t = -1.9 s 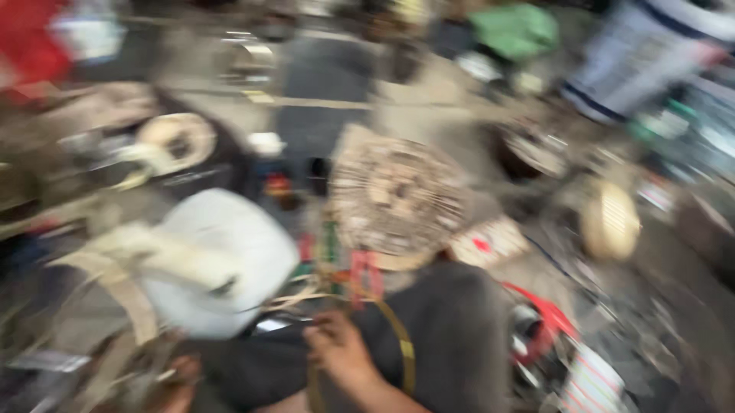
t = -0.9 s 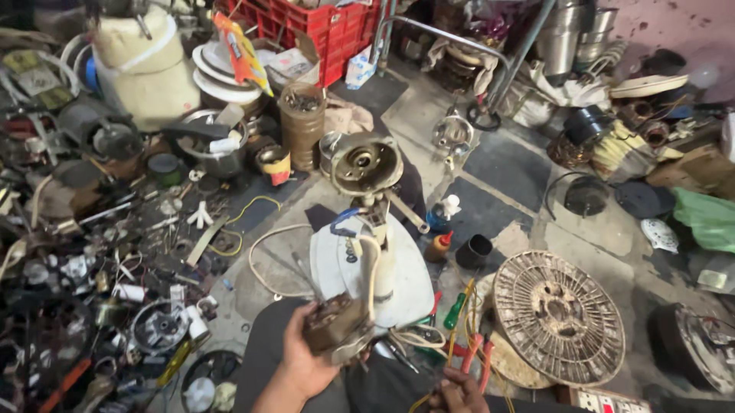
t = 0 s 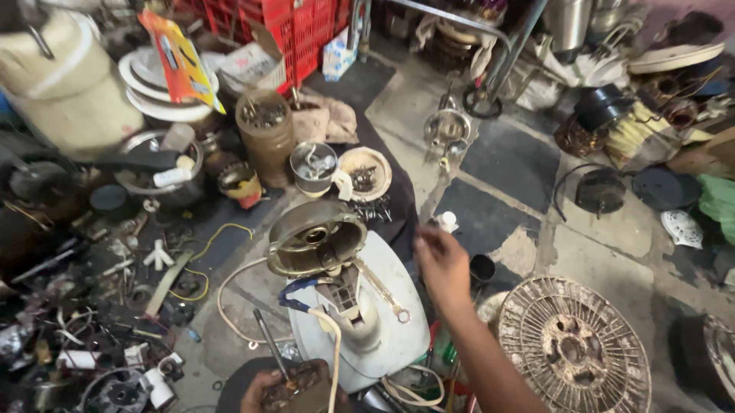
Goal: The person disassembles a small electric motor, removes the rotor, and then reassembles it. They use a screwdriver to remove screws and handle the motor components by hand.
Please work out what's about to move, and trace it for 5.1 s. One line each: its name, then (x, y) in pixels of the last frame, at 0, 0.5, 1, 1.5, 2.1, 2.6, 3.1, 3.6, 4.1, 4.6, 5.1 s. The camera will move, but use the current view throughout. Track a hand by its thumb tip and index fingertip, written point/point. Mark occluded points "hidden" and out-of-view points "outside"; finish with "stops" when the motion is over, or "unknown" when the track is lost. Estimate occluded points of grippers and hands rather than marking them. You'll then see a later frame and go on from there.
small electric fan motor with shaft: (301, 392) (303, 384) (313, 389) (332, 403) (334, 408) (328, 412) (335, 405) (337, 412) outside outside (334, 409)
small oil bottle with red nozzle: (436, 277) (436, 277) (436, 277) (436, 277) (436, 277) (447, 269) (475, 308) outside (353, 405) (358, 403) (475, 314)
left hand: (283, 369)/(323, 366) (284, 357)/(320, 359) (283, 366)/(319, 362) (300, 381)/(335, 371) (298, 379)/(331, 370) (297, 370)/(331, 369) (303, 374)/(331, 366) (301, 381)/(328, 371) stops
right hand: (419, 246)/(419, 236) (420, 268)/(420, 256) outside/(467, 403) outside (462, 331)/(488, 302) (431, 274)/(454, 264) (471, 299)/(478, 286) (389, 410)/(366, 382) (401, 396)/(366, 375) (407, 401)/(370, 378) (455, 324)/(481, 304)

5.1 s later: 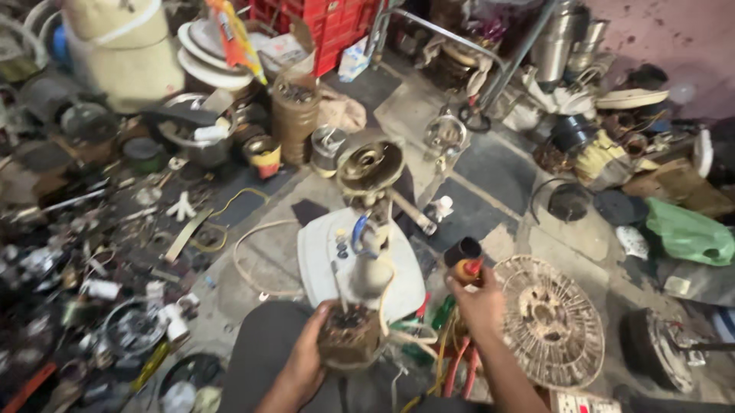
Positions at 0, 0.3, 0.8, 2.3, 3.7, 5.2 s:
small electric fan motor with shaft: (349, 336) (342, 331) (346, 332) (426, 325) (440, 279) (426, 219)
small oil bottle with red nozzle: (467, 271) (444, 253) (436, 248) (436, 248) hidden hidden
left hand: (323, 312)/(348, 308) (319, 308)/(346, 309) (322, 313)/(355, 318) (386, 293)/(420, 286) (374, 220)/(320, 146) (375, 202)/(362, 149)
right hand: (450, 279)/(472, 266) (429, 259)/(447, 248) (433, 303)/(442, 274) (440, 386)/(443, 289) (427, 321)/(465, 237) (450, 235)/(441, 187)

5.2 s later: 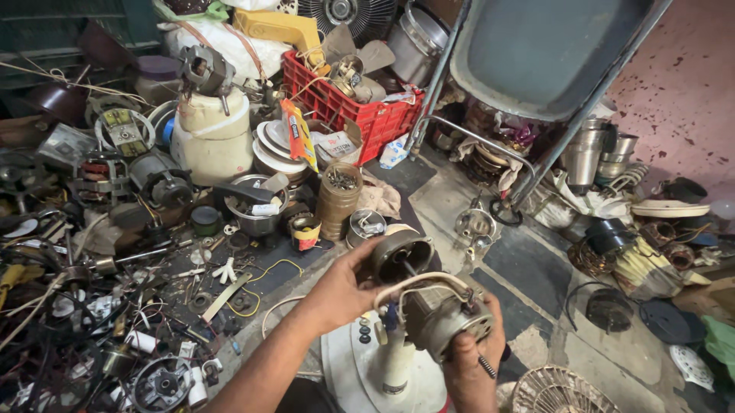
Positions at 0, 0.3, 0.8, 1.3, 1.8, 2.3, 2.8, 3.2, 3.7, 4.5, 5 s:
small electric fan motor with shaft: (446, 320) (451, 315) (449, 309) (449, 304) (445, 286) (426, 277) (424, 274) (423, 274) (416, 281) (405, 275) (425, 278)
left hand: (398, 295)/(390, 240) (406, 332)/(389, 230) (414, 286)/(385, 240) (419, 338)/(407, 231) (433, 325)/(407, 232) (438, 316)/(406, 234) (430, 309)/(399, 230) (422, 307)/(398, 230) (412, 320)/(398, 236) (414, 301)/(396, 234) (428, 326)/(398, 249)
right hand: (468, 343)/(463, 286) (472, 340)/(470, 279) (471, 329)/(475, 276) (468, 316)/(462, 267) (468, 302)/(456, 255) (445, 296)/(451, 258) (441, 295)/(453, 254) (441, 293)/(457, 259) (430, 312)/(452, 257) (438, 240)/(416, 237) (461, 228)/(431, 231)

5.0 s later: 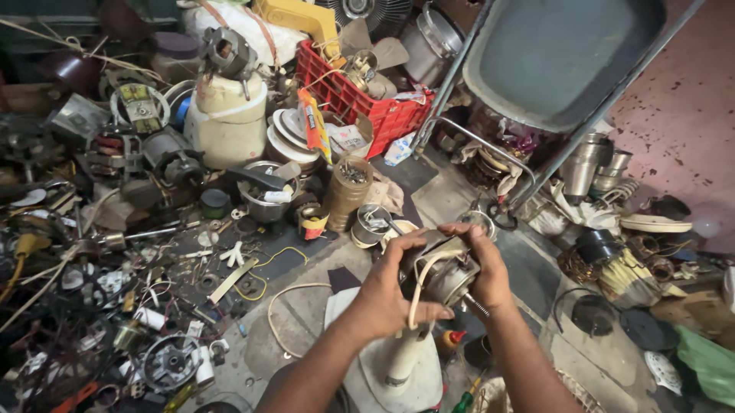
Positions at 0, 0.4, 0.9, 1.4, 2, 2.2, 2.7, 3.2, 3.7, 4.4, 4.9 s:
small electric fan motor with shaft: (443, 273) (451, 269) (453, 270) (455, 263) (458, 263) (456, 263) (446, 271) (445, 266) (447, 261) stops
left hand: (447, 318)/(421, 243) (452, 303)/(419, 220) (437, 314)/(444, 226) (454, 309)/(439, 220) (439, 306)/(445, 221) (442, 304)/(446, 223) (432, 312)/(446, 229) (447, 292)/(452, 236) (450, 288)/(448, 229) stops
right hand: (479, 228)/(448, 229) (450, 298)/(473, 243) (468, 271)/(478, 244) (460, 266)/(473, 231) (440, 291)/(473, 234) (435, 290)/(471, 233) (469, 302)/(479, 298) (473, 283)/(459, 314) (470, 290)/(475, 292) (472, 278)/(470, 295) (473, 277)/(462, 291)

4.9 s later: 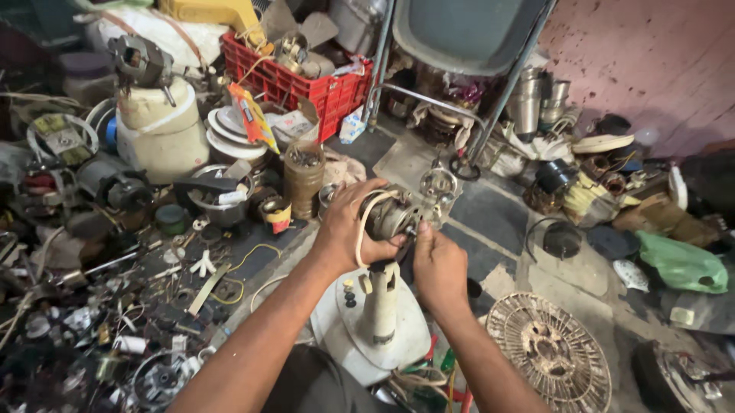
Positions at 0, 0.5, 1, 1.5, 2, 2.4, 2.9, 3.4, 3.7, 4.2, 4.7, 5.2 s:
small electric fan motor with shaft: (392, 216) (394, 220) (399, 218) (398, 217) (393, 216) (400, 218) (399, 215) (401, 209) stops
left hand: (399, 242)/(383, 185) (400, 251)/(394, 197) (402, 249)/(391, 193) (401, 249)/(389, 189) (396, 247)/(389, 192) (403, 247)/(390, 190) (401, 241)/(393, 189) (404, 235)/(387, 175) stops
right hand: (422, 226)/(418, 242) (425, 232)/(427, 250) (420, 231)/(425, 245) (422, 242)/(426, 244) (418, 242)/(428, 245) (428, 228)/(428, 259) (422, 240)/(424, 233) (441, 217)/(437, 251) (433, 223)/(435, 238) (430, 226)/(432, 231) (440, 238)/(441, 237) (443, 218)/(438, 247)

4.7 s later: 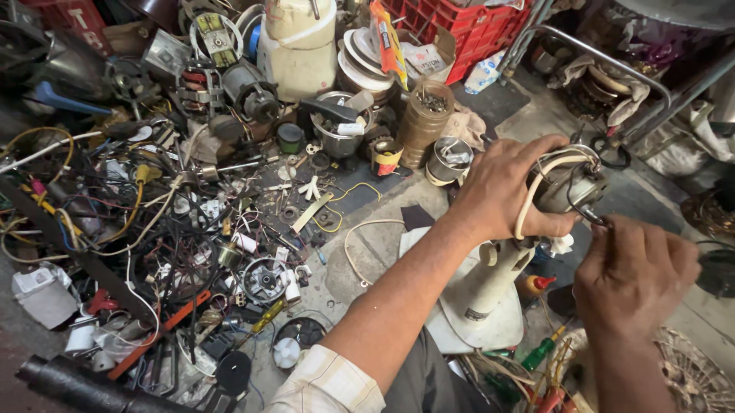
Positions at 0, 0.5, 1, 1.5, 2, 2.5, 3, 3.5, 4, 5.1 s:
left hand: (569, 228)/(563, 136) (572, 226)/(564, 136) (571, 228)/(563, 136) (572, 228)/(564, 136) (574, 229)/(568, 135) (569, 224)/(569, 137) (556, 226)/(561, 140) (553, 226)/(562, 147) (557, 229)/(565, 148) (556, 228)/(570, 160)
right hand: (608, 238)/(609, 236) (620, 214)/(594, 245) (601, 225)/(609, 230) (615, 226)/(602, 243) (609, 219)/(598, 237) (603, 226)/(602, 230) (601, 221)/(599, 237) (591, 222)/(591, 235) (592, 224)/(597, 245) (586, 233)/(600, 232)

